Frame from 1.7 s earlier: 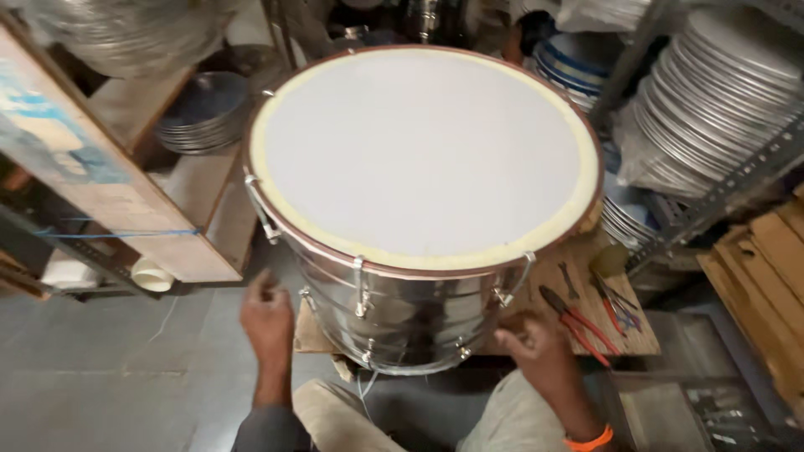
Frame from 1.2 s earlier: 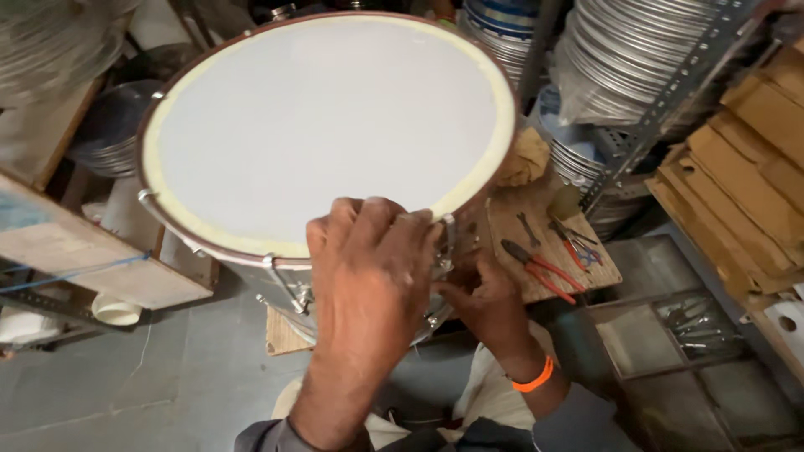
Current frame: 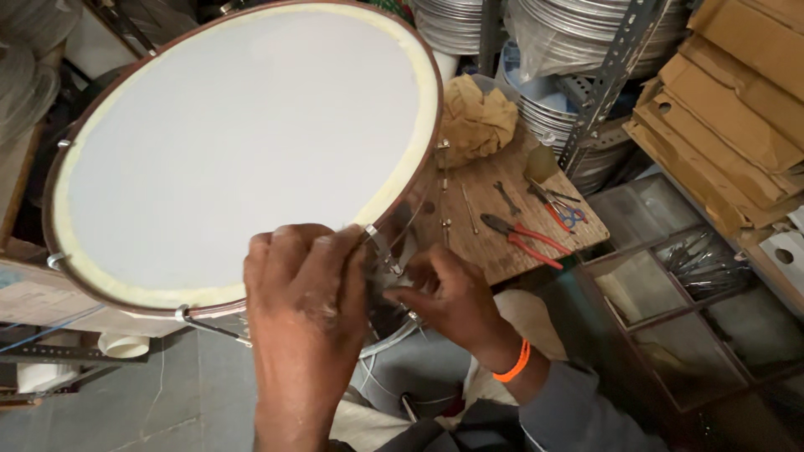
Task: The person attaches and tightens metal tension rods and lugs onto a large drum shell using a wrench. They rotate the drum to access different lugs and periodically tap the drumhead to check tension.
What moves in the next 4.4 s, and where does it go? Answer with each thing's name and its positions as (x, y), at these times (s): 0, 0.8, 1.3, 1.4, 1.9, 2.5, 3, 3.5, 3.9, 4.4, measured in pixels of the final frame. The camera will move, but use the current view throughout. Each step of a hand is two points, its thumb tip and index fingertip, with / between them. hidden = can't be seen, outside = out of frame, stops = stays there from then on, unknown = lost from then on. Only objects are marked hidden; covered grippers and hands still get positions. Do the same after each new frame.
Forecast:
hooked metal tension rod: (383, 250) (379, 243) (379, 243) (379, 243) hidden hidden (378, 244) (375, 250) (374, 249) (364, 236)
left hand: (358, 251)/(350, 231) (341, 255)/(332, 231) (353, 243)/(347, 224) (358, 237)/(351, 225) (375, 244)/(366, 243) (374, 272)/(362, 250) (357, 263)/(358, 245) (352, 254)/(350, 225) (351, 249)/(349, 224) (355, 247)/(347, 239)
right hand: (395, 288)/(416, 267) (367, 115)/(367, 56) (425, 217)/(435, 209) (413, 270)/(428, 254) (410, 279)/(423, 270) (422, 280)/(430, 271) (397, 280)/(412, 269) (397, 292)/(416, 269) (391, 282)/(404, 273) (372, 283)/(391, 264)

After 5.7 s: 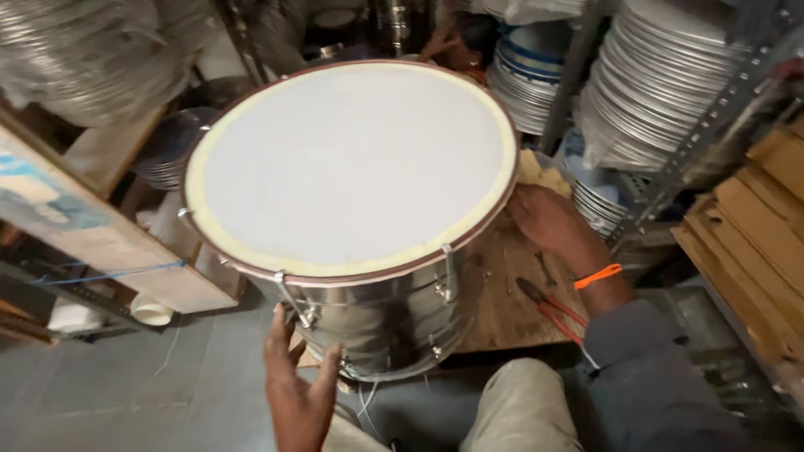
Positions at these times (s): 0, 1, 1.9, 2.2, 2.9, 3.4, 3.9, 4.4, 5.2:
hooked metal tension rod: hidden (436, 275) (442, 275) (460, 279) (461, 267) (447, 271) (456, 265) (459, 267) (473, 253)
left hand: (335, 346)/(272, 307) (191, 230)/(234, 214) (316, 332)/(313, 324) (448, 297)/(443, 284) (455, 282)/(450, 265) (453, 284)/(448, 281) (454, 280)/(446, 279) (455, 281)/(446, 281) (463, 271)/(457, 261)
right hand: (512, 198)/(509, 195) (463, 282)/(468, 279) (446, 308)/(458, 304) (451, 304)/(465, 303) (464, 290)/(470, 284) (471, 328)/(481, 286) (433, 373)/(438, 334) (439, 369)/(449, 318) (460, 288)/(467, 284)

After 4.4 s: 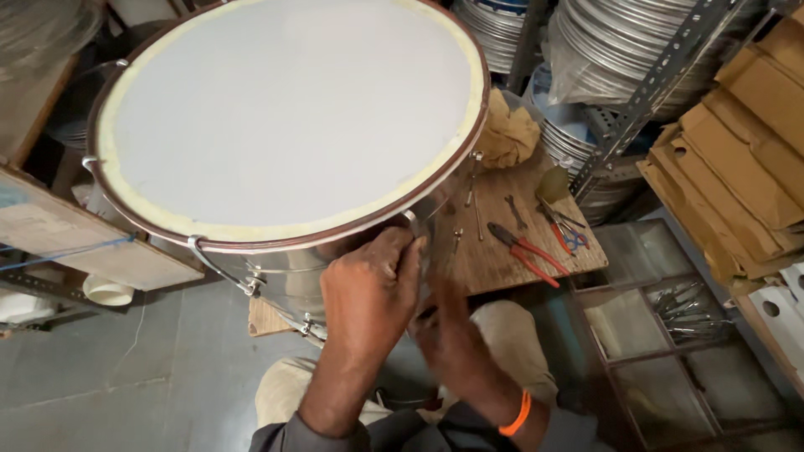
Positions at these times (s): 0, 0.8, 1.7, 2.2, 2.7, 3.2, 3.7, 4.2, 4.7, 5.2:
hooked metal tension rod: (415, 229) (427, 213) (418, 215) (419, 220) (419, 221) (422, 219) (419, 221) (426, 219) (420, 219) (421, 203)
left hand: (418, 242)/(409, 243) (424, 231)/(418, 220) (406, 218)/(409, 181) (407, 229)/(414, 186) (399, 227)/(415, 186) (399, 230)/(416, 187) (402, 228)/(414, 189) (395, 229)/(405, 185) (404, 226)/(407, 195) (424, 216)/(406, 203)
right hand: (413, 330)/(419, 279) (427, 248)/(434, 243) (421, 251)/(430, 242) (410, 280)/(452, 225) (430, 263)/(467, 213) (411, 272)/(435, 259) (420, 270)/(433, 257) (416, 269)/(436, 250) (421, 262)/(430, 256) (418, 259)/(434, 258)

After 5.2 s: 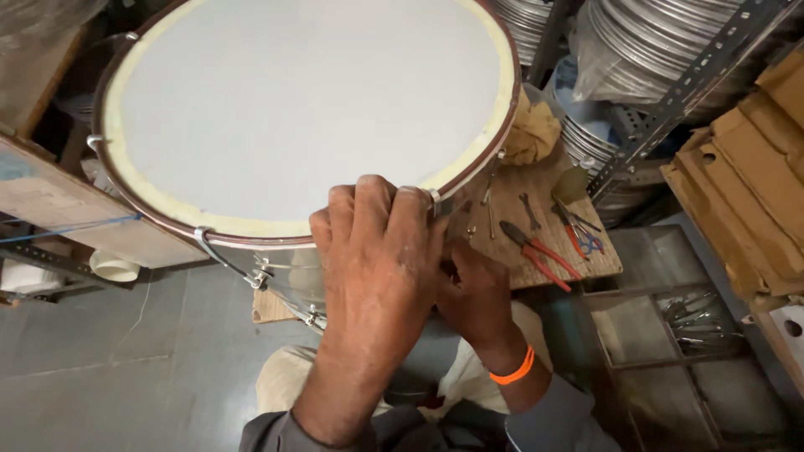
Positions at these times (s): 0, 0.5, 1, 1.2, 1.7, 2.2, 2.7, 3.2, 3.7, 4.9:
large steel drum with white head: (312, 136) (312, 136) (312, 136) (312, 136) (312, 136) (312, 136) (312, 136) (312, 136) (311, 158) (312, 146)
hooked metal tension rod: (436, 207) (423, 196) (400, 185) (386, 195) hidden hidden hidden (362, 273) stops
left hand: (438, 222)/(420, 207) (430, 231)/(418, 189) (423, 226)/(416, 183) (424, 238)/(418, 187) (428, 239)/(418, 213) (426, 244)/(417, 226) (424, 248)/(414, 216) (271, 298)/(186, 275) (302, 301)/(219, 266) (262, 242)/(254, 193)
right hand: (426, 261)/(442, 260) (431, 263)/(444, 253) (429, 256)/(438, 251) (435, 262)/(450, 252) (461, 256)/(467, 242) (463, 266)/(468, 248) (456, 273)/(459, 252) (562, 83)/(542, 110) (497, 44)/(499, 76) (613, 130)/(584, 129)

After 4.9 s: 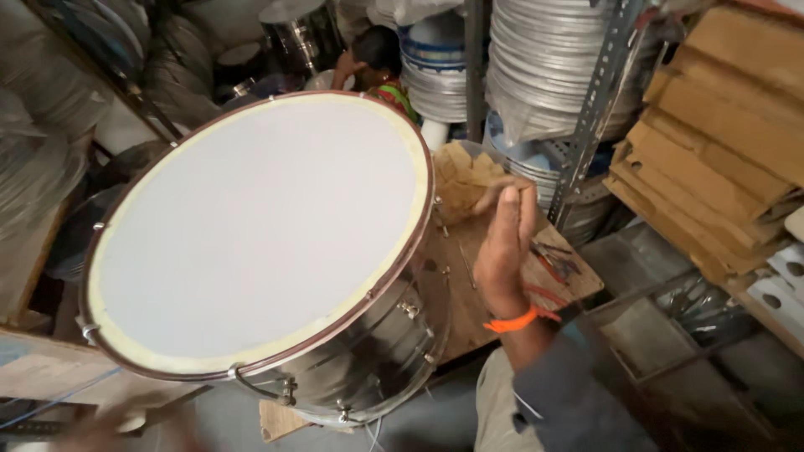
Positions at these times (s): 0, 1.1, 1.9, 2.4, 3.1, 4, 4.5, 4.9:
hooked metal tension rod: (404, 291) (404, 291) (403, 303) (395, 303) (410, 304) (423, 298) (413, 298) (405, 289)
left hand: (241, 364)/(224, 324) (330, 335)/(322, 312) (414, 304)/(404, 313) (413, 301)/(406, 302) (420, 303)/(409, 300) (418, 302)/(411, 305) (416, 300)/(409, 302) (412, 295)/(406, 294)
right hand: (504, 191)/(486, 193) (426, 346)/(434, 326) (421, 321)/(424, 315) (431, 312)/(429, 303) (426, 372)/(418, 338) (424, 375)/(413, 342) (432, 326)/(431, 307) (427, 327)/(424, 309)

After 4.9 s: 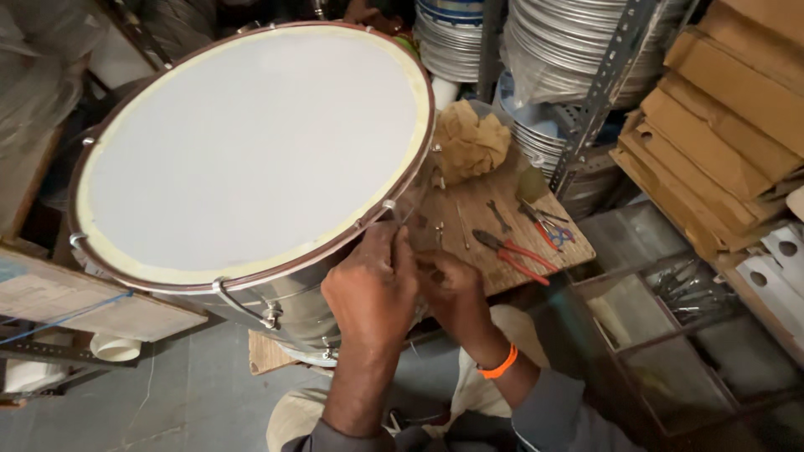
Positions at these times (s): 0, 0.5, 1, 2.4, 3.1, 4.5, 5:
hooked metal tension rod: (393, 215) (401, 219) (397, 219) (397, 226) (407, 224) hidden (418, 227)
left hand: (401, 232)/(395, 232) (391, 240)/(388, 234) (384, 208)/(375, 205) (391, 227)/(382, 209) (391, 246)/(391, 204) (390, 234)/(384, 217) (385, 235)/(382, 213)
right hand: (414, 272)/(413, 255) (410, 245)/(415, 240) (405, 242)/(408, 232) (416, 238)/(488, 146) (411, 262)/(422, 254) (429, 254)/(430, 246) (413, 259)/(420, 250)

